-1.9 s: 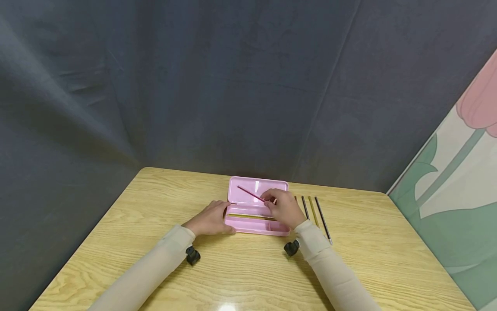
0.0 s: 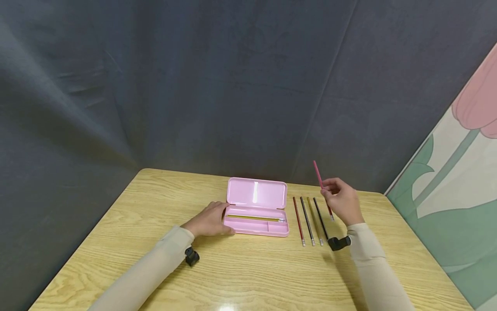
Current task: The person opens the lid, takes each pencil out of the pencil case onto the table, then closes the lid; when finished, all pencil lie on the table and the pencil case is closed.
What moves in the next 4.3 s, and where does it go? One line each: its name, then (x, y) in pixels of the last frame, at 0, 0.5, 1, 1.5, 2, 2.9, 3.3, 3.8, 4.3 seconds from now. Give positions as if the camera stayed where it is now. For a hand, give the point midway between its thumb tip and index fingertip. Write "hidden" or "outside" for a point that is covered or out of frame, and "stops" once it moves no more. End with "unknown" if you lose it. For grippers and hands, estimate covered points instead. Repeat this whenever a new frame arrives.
red pencil: (324, 190) (337, 195) (340, 200) (334, 212) (330, 219) stops
right hand: (327, 187) (341, 191) (344, 195) (338, 208) (335, 214) (333, 217) (333, 217) (334, 215) (337, 203)

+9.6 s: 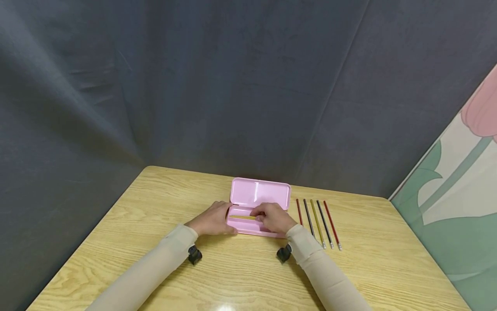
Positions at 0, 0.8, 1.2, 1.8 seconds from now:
yellow pencil: (256, 219) (257, 209) (260, 204) (269, 198)
right hand: (259, 218) (262, 211) (264, 204) (273, 197)

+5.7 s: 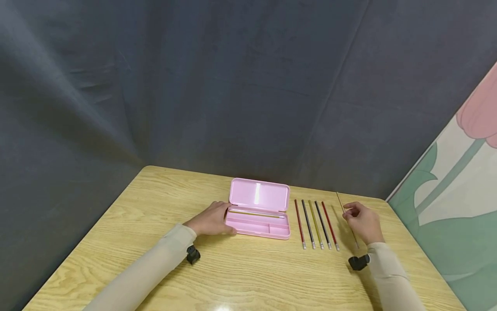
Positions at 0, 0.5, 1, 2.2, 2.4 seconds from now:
yellow pencil: (347, 220) (343, 224) (342, 227) stops
right hand: (350, 211) (345, 217) (344, 221) (338, 198) (326, 197)

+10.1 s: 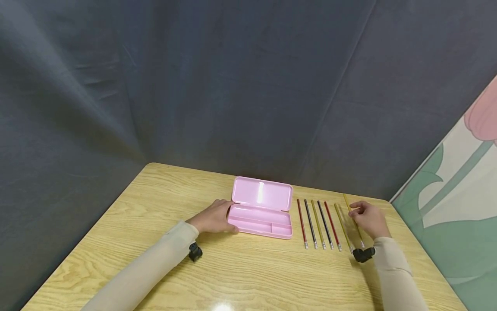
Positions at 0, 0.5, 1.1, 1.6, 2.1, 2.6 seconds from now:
right hand: (358, 211) (356, 220) (354, 221) (356, 218) (352, 195) (330, 187)

